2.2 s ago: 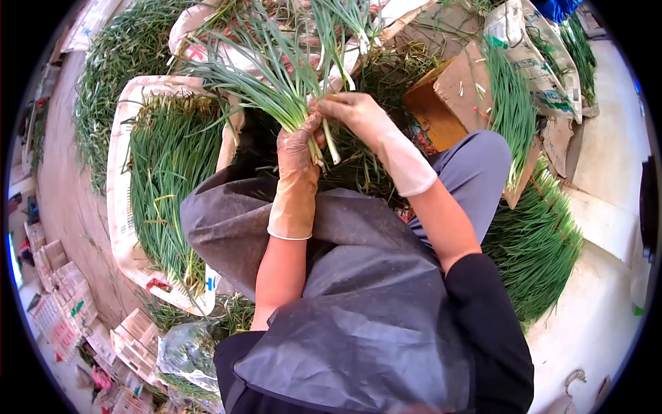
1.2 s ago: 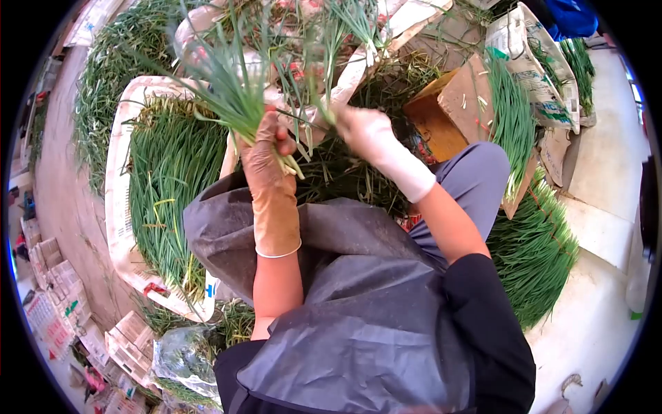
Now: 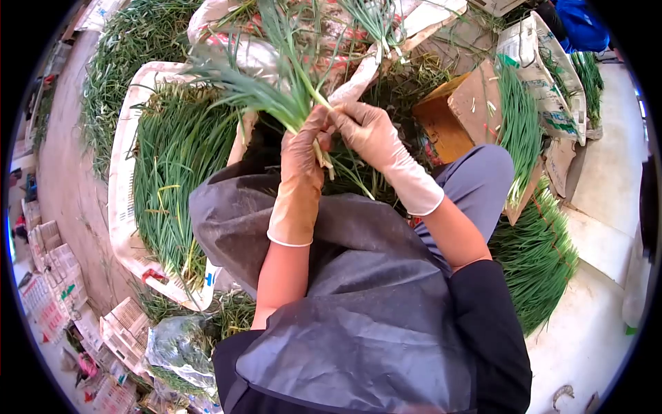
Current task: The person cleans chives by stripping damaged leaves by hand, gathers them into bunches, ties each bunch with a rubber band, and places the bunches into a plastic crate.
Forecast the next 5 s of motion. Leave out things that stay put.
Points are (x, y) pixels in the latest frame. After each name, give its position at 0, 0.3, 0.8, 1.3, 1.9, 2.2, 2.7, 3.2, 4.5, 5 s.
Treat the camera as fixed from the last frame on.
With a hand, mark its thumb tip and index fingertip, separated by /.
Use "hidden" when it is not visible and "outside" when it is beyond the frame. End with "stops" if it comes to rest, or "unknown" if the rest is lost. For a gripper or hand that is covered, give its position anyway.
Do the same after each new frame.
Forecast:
bunch of green chives: (274, 98) (267, 102) (287, 93) (299, 98) (305, 99) (294, 97) (296, 100) (257, 91) (283, 95) (242, 98)
left hand: (318, 109)/(317, 109) (298, 107)/(301, 104) (318, 115)/(318, 109) (335, 118)/(337, 114) (341, 124)/(344, 121) (340, 118)/(341, 112) (340, 117)/(340, 115) (287, 104)/(295, 96) (326, 110)/(320, 105) (291, 105)/(285, 100)
right hand: (337, 111)/(334, 115) (358, 168)/(371, 163) (475, 72)/(466, 79) (343, 91)/(346, 92) (349, 104)/(343, 109) (333, 90)/(331, 84) (354, 102)/(354, 106) (406, 81)/(413, 84) (365, 117)/(358, 121) (389, 117)/(391, 120)

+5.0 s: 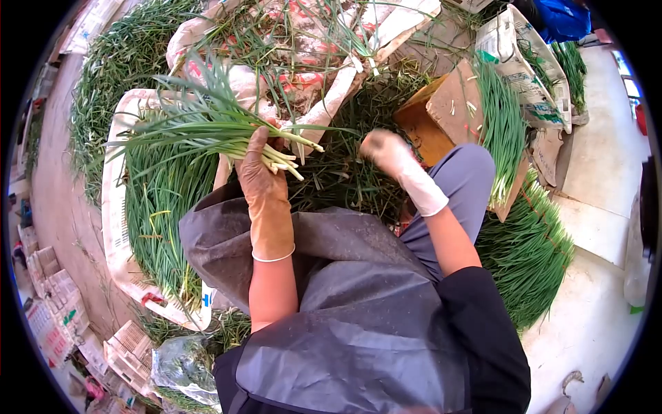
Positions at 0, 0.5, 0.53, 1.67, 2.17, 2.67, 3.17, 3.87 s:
bunch of green chives: (219, 126) (269, 115) (256, 114) (269, 128) (270, 123) (240, 133) (266, 130) (260, 139)
left hand: (266, 130)/(261, 124) (298, 135)/(302, 133) (289, 130)/(294, 128) (309, 140)/(296, 129) (308, 138)/(295, 131) (277, 135)/(279, 134) (311, 149)/(303, 138) (309, 176)/(294, 158)
right hand: (365, 131)/(368, 133) (401, 59)/(394, 66) (404, 60)/(395, 67) (339, 138)/(335, 142) (329, 151)/(334, 151) (416, 40)/(424, 44) (327, 143)/(325, 150) (387, 188)/(384, 181)

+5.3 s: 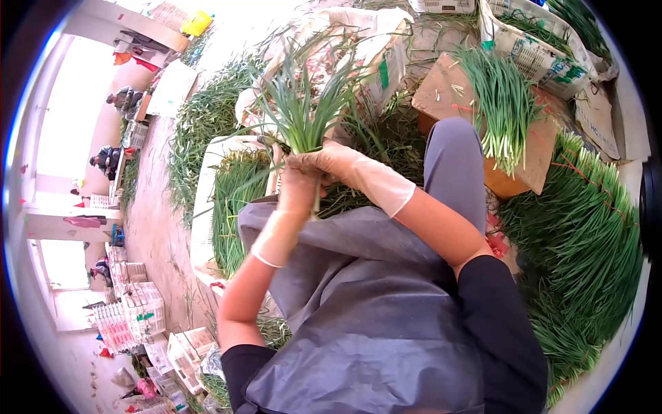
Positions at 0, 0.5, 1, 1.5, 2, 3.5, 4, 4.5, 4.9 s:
bunch of green chives: (303, 122) (306, 80) (432, 34) (521, 97) (509, 101) (505, 106) (502, 96) (493, 99) (491, 100)
red tie band: (462, 107) (462, 107) (462, 107) (462, 107) (462, 107) (531, 117) (505, 89) (492, 87) (487, 87)
left hand: (324, 165)/(318, 162) (344, 88)/(342, 75) (463, 65)/(454, 51) (484, 54)/(483, 61) (508, 111)/(491, 113) (459, 101)/(458, 101) (489, 101)/(487, 101) (485, 101)/(484, 99) (482, 97)/(477, 93)
right hand: (293, 154)/(297, 151) (353, 139)/(361, 102) (448, 79)/(466, 57) (518, 77)/(520, 84) (502, 124)/(522, 136) (531, 128)/(530, 126) (506, 102)/(506, 96) (491, 99)/(490, 88) (488, 100)/(485, 90)

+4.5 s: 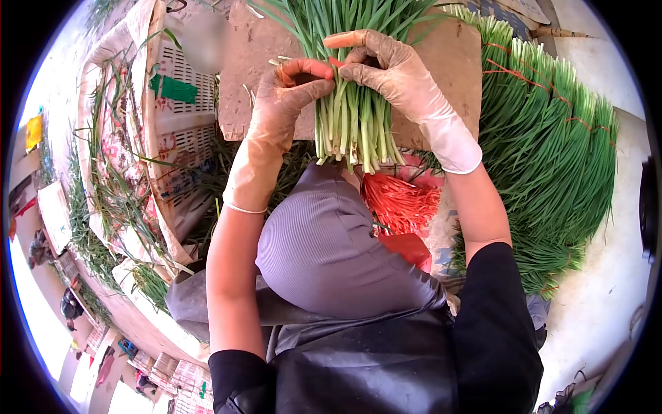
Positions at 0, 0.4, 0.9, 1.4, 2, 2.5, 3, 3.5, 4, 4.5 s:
bunch of green chives: (350, 67) (345, 68) (348, 71) (353, 71) (357, 66) (360, 51) (359, 22) outside (300, 32) (328, 25)
red tie band: (335, 64) (326, 67) (329, 66) (333, 68) (342, 66) (375, 61) (364, 48) (326, 57) (306, 44) (253, 65)
left hand: (332, 80)/(331, 71) (324, 71)/(312, 61) (330, 73)/(313, 62) (327, 71)/(330, 67) (347, 121)/(332, 119) (369, 67)/(324, 46) (390, 6)/outside (317, 17)/outside outside (284, 114)/(237, 55)
right hand: (345, 72)/(333, 45) (337, 76)/(324, 53) (338, 74)/(327, 53) (342, 76)/(325, 48) (365, 57)/(355, 56) (406, 53)/(395, 52) (390, 5)/(380, 1) (364, 9)/outside (351, 21)/(342, 22) (251, 40)/(257, 34)

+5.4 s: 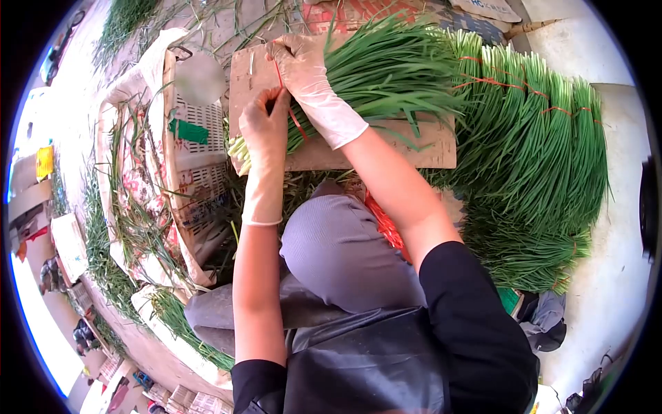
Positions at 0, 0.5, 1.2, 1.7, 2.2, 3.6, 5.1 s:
bunch of green chives: (346, 83) (353, 74) (339, 74) outside (189, 405) (577, 204) (559, 215)
red tie band: (287, 98) (284, 108) (280, 121) (167, 276) hidden (594, 182) hidden
left hand: (284, 95)/(280, 93) (287, 116)/(268, 93) (288, 132)/(260, 92) (173, 267)/(107, 241) (153, 344)/(116, 353) (225, 289)/(218, 272) (193, 320)/(193, 319)
right hand: (266, 47)/(268, 51) (277, 98)/(278, 104) (365, 131)/(365, 116) (372, 158)/(345, 134) (229, 324)/(226, 311) (611, 188)/(623, 191) (391, 191)/(395, 174)

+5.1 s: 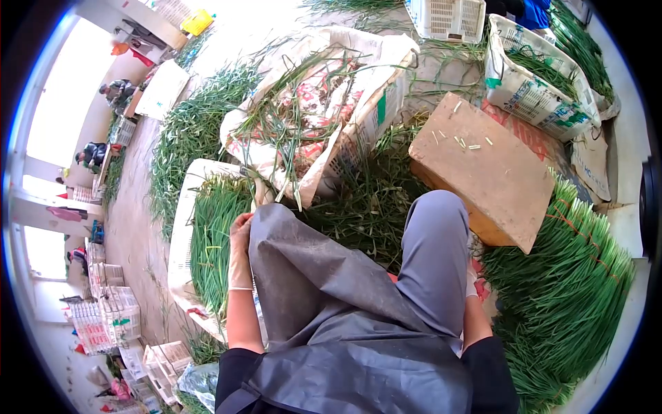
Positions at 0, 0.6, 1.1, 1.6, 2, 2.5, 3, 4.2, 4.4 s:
red tie band: hidden (525, 216) (490, 154) (470, 143) (470, 143) (470, 143) hidden hidden hidden
handful of chive leaf scraps: (290, 114) (290, 114) (294, 120) (319, 127) (334, 143) (343, 150) hidden hidden hidden
left hand: (255, 215)/(255, 215) (249, 236)/(250, 234) (242, 126)/(224, 119) (316, 157)/(308, 138) (296, 151)/(292, 132) (285, 149)/(290, 140) (139, 205)/(134, 199) (217, 296)/(219, 302) (217, 293)/(224, 303)
right hand: (461, 264)/(469, 255) (559, 199)/(556, 196) (391, 115)/(392, 109) (281, 135)/(300, 120) (306, 133)/(314, 124) (306, 142)/(299, 141) (214, 201)/(210, 196) (248, 271)/(223, 273) (248, 268)/(223, 272)

